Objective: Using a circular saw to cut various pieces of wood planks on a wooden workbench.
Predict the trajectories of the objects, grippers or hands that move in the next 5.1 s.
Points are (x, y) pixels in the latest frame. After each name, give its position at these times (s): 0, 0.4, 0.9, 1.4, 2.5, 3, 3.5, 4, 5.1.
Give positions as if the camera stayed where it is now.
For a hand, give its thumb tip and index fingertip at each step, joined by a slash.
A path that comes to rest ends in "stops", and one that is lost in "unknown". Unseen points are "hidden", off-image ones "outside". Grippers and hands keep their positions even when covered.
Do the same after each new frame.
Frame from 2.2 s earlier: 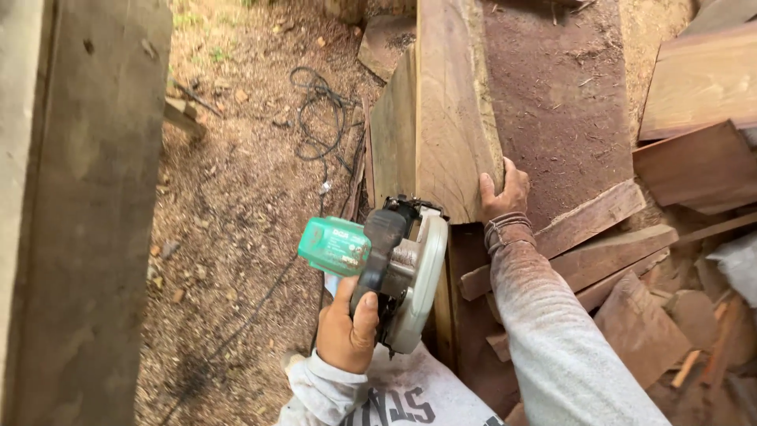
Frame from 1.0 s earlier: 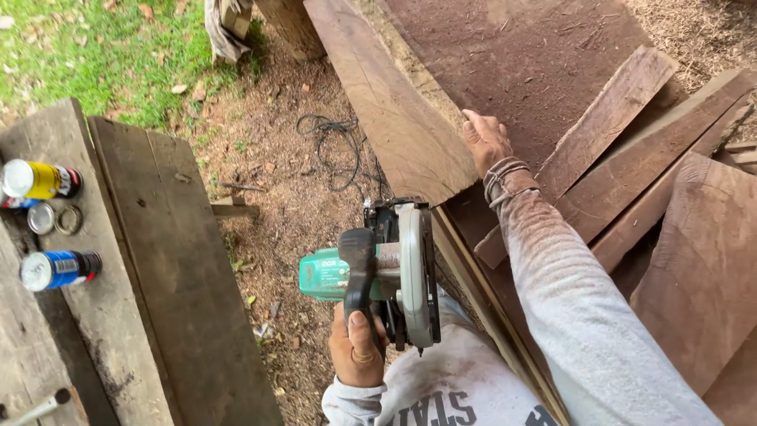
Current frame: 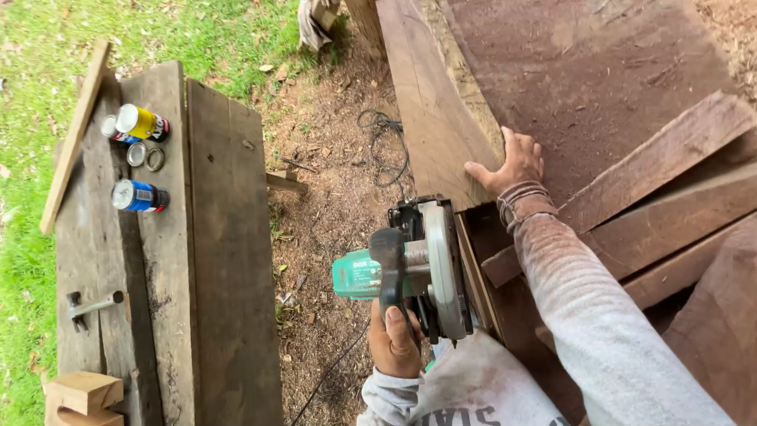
green and grey circular saw: (402, 269) (401, 267) (394, 265) (391, 265) (433, 255) (431, 254) (433, 252) (431, 244) (430, 212)
plank with pale rough edge: (438, 101) (432, 101) (426, 102) (422, 114) (462, 134) stops
left hand: (390, 308)/(404, 301) (393, 307)/(405, 298) (400, 305)/(400, 287) (404, 302)/(400, 287) (409, 296)/(421, 283) (410, 297)/(423, 295) (413, 295)/(425, 291) (412, 286)/(423, 281) (403, 251)/(417, 250)
right hand: (468, 169)/(506, 126) (467, 170)/(505, 126) (470, 167)/(509, 126) (478, 164)/(493, 124) (462, 194)/(477, 130) (463, 196)/(476, 130) (462, 193)/(476, 129) (462, 192)/(475, 129) (463, 187)/(478, 128)

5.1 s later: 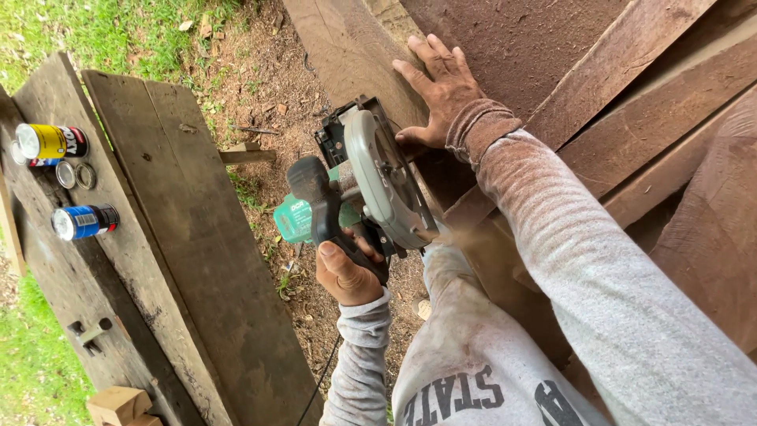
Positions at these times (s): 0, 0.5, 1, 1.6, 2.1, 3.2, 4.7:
green and grey circular saw: (349, 189) (344, 169) (330, 151) (317, 131) (307, 111) (290, 74) outside
left hand: (321, 248)/(349, 233) (311, 226)/(340, 216) (301, 202)/(330, 197) (286, 171)/(317, 171) (272, 147)/(306, 149) (245, 93)/(287, 105) (200, 0)/(247, 27)

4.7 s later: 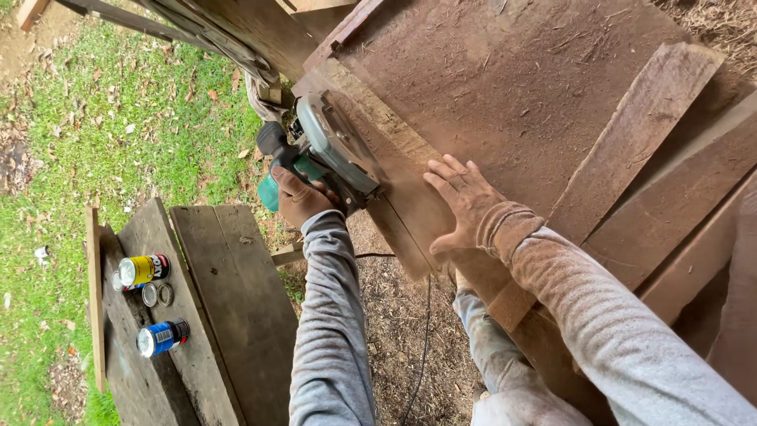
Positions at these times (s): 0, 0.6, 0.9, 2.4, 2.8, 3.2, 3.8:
green and grey circular saw: (317, 156) (311, 148) (312, 154) (294, 126) (287, 116) (283, 118) (309, 263)
left hand: (271, 171)/(304, 180) (265, 163)/(302, 175) (266, 171)/(299, 178) (246, 130)/(284, 146) (240, 118)/(278, 137) (229, 120)/(258, 131) (292, 261)/(296, 266)
right hand: (434, 254)/(429, 174) (432, 245)/(435, 170) (440, 255)/(430, 190) (438, 247)/(425, 184) (438, 246)/(425, 184) (438, 242)/(426, 183) (431, 232)/(424, 188)

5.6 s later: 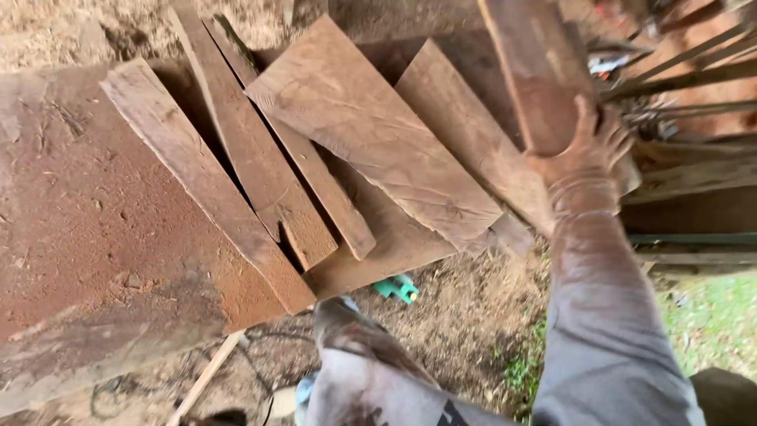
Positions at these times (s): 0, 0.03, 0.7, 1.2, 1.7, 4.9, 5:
plank with pale rough edge: (544, 71) (548, 68) hidden hidden hidden (437, 193) (437, 193)
wide tapered brown plank: (373, 136) (373, 136) (373, 136) hidden hidden (277, 166) (213, 205)
right hand: (521, 166)/(577, 97) (526, 160)/(581, 93) (392, 204)/(406, 138) (289, 405)/(264, 383) (253, 365)/(234, 354) (364, 209)/(375, 217) (316, 219)/(336, 226)

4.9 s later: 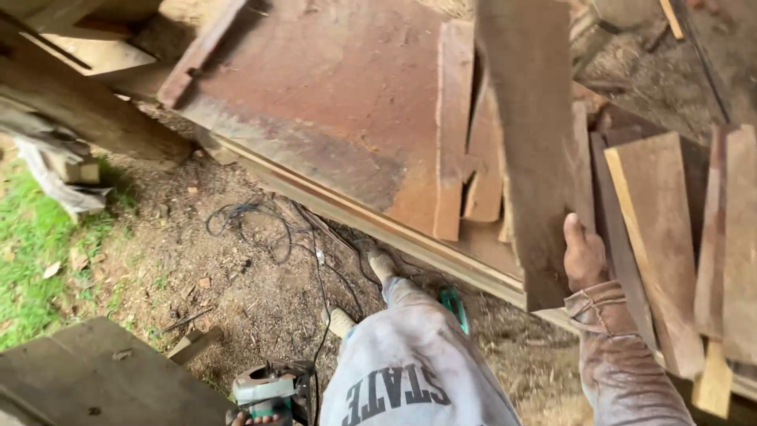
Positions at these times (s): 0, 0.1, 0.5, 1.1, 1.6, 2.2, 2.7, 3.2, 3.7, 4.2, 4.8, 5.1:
green and grey circular saw: hidden hidden (287, 391) (328, 334) (377, 307) (412, 279) (411, 275) (412, 270) (405, 266) (393, 260) (375, 244) (363, 235)
wide tapered brown plank: (530, 142) (470, 136) (293, 171) (268, 158) (327, 182) stops
right hand: (570, 217)/(562, 233) (532, 195)/(530, 215) (364, 169)/(381, 181) (339, 171)/(318, 155) (340, 194)/(316, 171) (332, 196)/(314, 169) (331, 197)/(312, 167) (332, 193)/(316, 156) stops

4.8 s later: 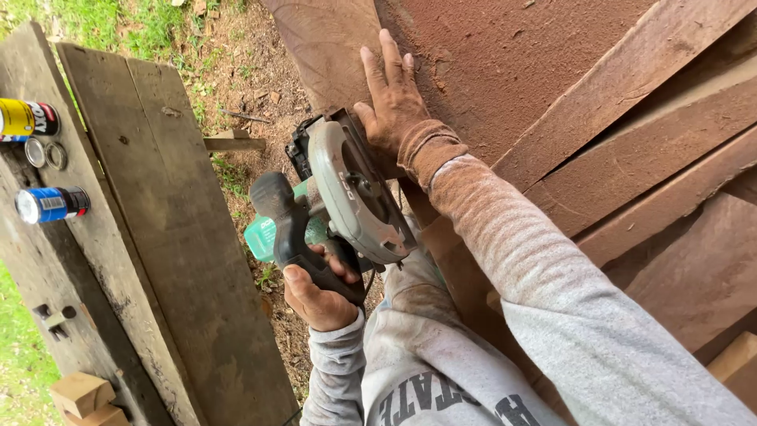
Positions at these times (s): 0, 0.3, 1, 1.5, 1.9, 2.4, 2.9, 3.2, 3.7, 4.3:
green and grey circular saw: (325, 201) (320, 181) (292, 139) (273, 111) (260, 85) (244, 37) (222, 4) outside outside outside
left hand: (285, 272)/(317, 249) (275, 251)/(308, 231) (244, 190)/(280, 181) (223, 155)/(265, 149) (207, 124)/(253, 122) (180, 71)/(227, 75) (160, 27)/(208, 36) (145, 0)/(196, 14) outside outside

